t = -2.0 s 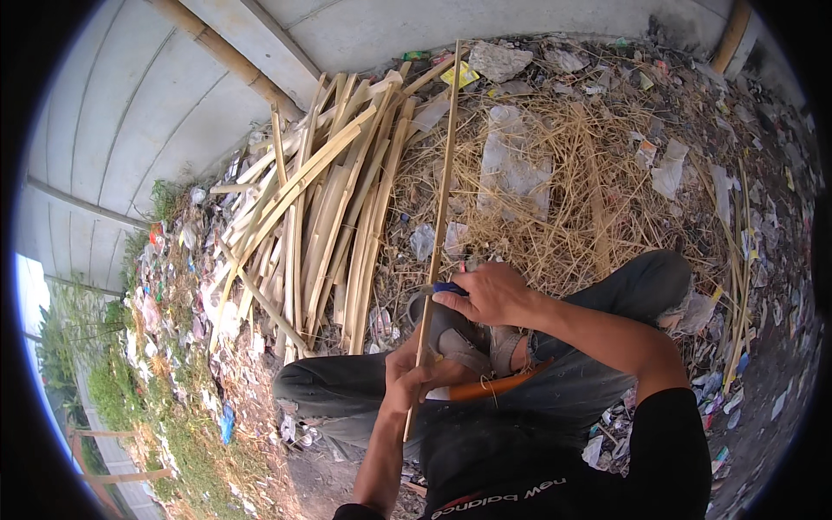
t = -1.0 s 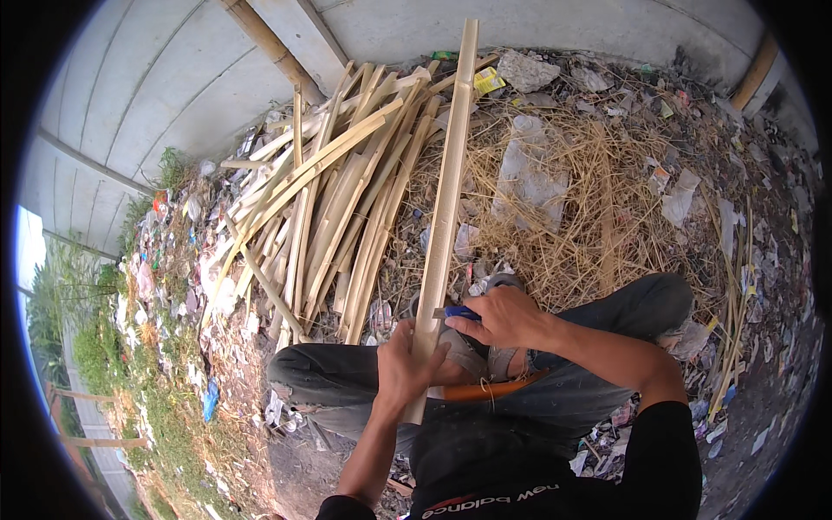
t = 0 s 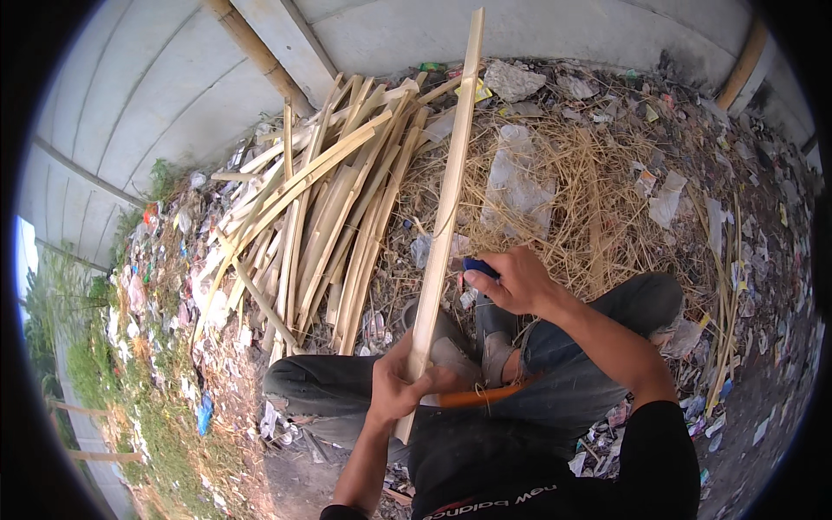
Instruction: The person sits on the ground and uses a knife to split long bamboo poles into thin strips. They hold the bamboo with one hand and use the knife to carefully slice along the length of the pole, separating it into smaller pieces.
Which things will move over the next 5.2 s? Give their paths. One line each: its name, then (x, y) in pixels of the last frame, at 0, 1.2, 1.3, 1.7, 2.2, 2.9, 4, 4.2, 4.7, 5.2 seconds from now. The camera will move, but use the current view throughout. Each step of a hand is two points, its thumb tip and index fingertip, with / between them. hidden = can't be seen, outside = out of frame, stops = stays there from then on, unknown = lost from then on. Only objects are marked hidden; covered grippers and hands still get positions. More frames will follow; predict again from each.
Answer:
long split bamboo strip: (443, 227) (483, 245) (468, 239) (457, 239) (508, 243) (457, 257) (424, 244) (424, 248) (437, 246) (438, 236)
blue utility knife: (478, 268) (547, 170) (533, 188) (479, 258) (560, 177) (498, 225) (590, 236) (642, 244) (454, 338) (450, 313)
left hand: (437, 375)/(428, 334) (416, 409)/(407, 368) (414, 401)/(401, 361) (404, 401)/(390, 361) (409, 418)/(405, 377) (408, 410)/(393, 369) (414, 393)/(386, 358) (428, 379)/(400, 348) (440, 362)/(417, 339) (428, 353)/(410, 328)
right hand: (469, 275)/(489, 277) (545, 174)/(547, 199) (529, 193)/(536, 215) (476, 256)/(493, 265) (555, 179)/(553, 199) (489, 231)/(509, 241) unknown

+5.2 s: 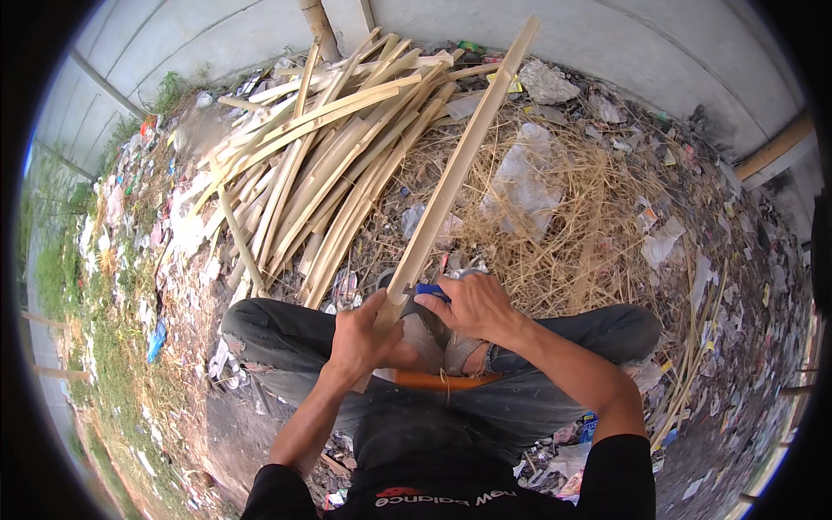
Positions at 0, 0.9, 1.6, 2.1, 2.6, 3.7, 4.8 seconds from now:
long split bamboo strip: (438, 211) (450, 199) (474, 245) (463, 257) (461, 264) (478, 264) (442, 262)
blue utility knife: (432, 291) (440, 296) (541, 181) (546, 175) (549, 183) (544, 193) (488, 228)
left hand: (400, 327)/(387, 297) (396, 349)/(381, 322) (388, 398)/(378, 362) (366, 411)/(370, 379) (359, 408)/(361, 378) (372, 403)/(380, 364) (414, 351)/(395, 314)
right hand: (424, 296)/(453, 299) (435, 304)/(464, 304) (536, 181)/(549, 205) (538, 178)/(555, 193) (533, 186)/(545, 172) (520, 193)/(523, 211) (465, 237)/(479, 238)

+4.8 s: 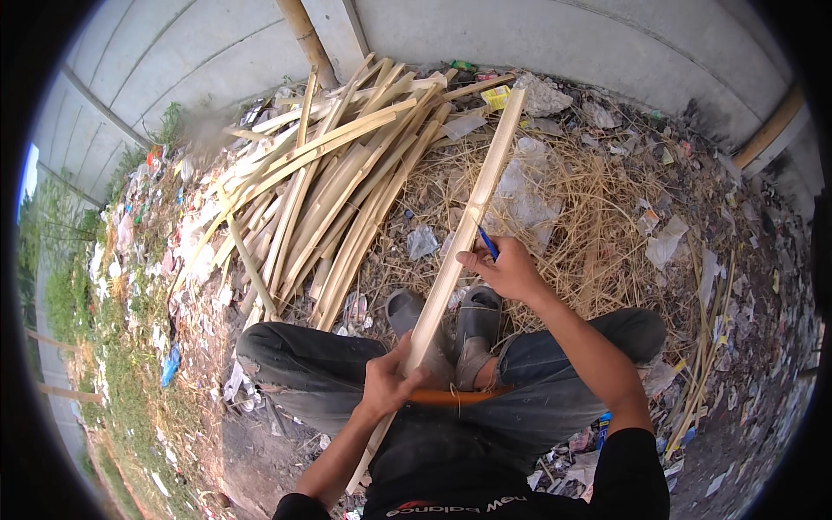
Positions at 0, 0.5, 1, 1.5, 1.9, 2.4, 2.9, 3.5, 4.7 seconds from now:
long split bamboo strip: (446, 279) (430, 275) (443, 279) (443, 280) (448, 288) (468, 293) (439, 286) (431, 284) (430, 283)
blue utility knife: (489, 244) (671, 194) (567, 264) (451, 325) (468, 293) (532, 219) (688, 393) (640, 489) (649, 485)
left hand: (424, 367)/(404, 332) (402, 366)/(409, 344) (400, 343)/(430, 338) (409, 336)/(432, 331) (412, 351)/(425, 339) (409, 369)/(426, 375) (396, 355)/(415, 344) stops
right hand: (466, 254)/(481, 254) (656, 167)/(649, 163) unknown

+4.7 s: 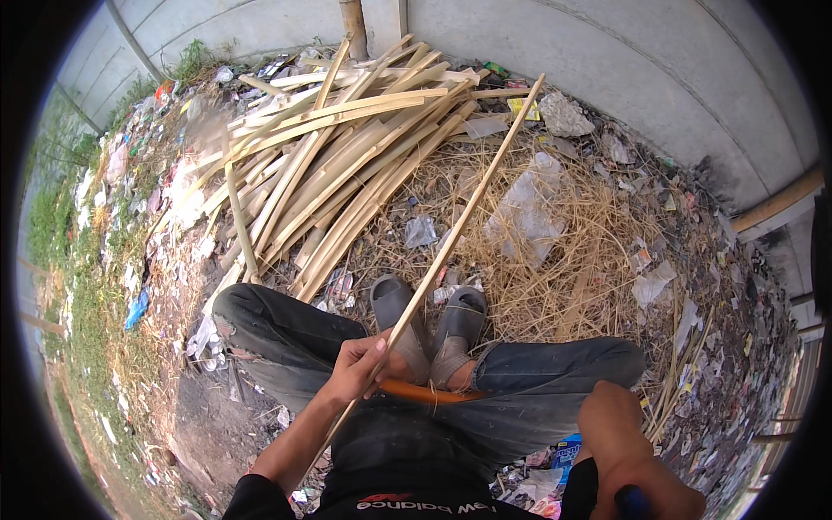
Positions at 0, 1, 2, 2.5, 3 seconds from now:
long split bamboo strip: (432, 274) (437, 277) (456, 277) (437, 273) (431, 278)
blue utility knife: (633, 502) (453, 287) (574, 211) (439, 320) (432, 323)
left hand: (381, 338)/(402, 329) (387, 327)/(404, 350) (391, 352)/(407, 346) (403, 337)/(403, 317) (397, 346)/(394, 325)
right hand: outside (442, 294)/(462, 303) (572, 215)/(562, 240) (436, 316)/(459, 321) (429, 324)/(450, 321)

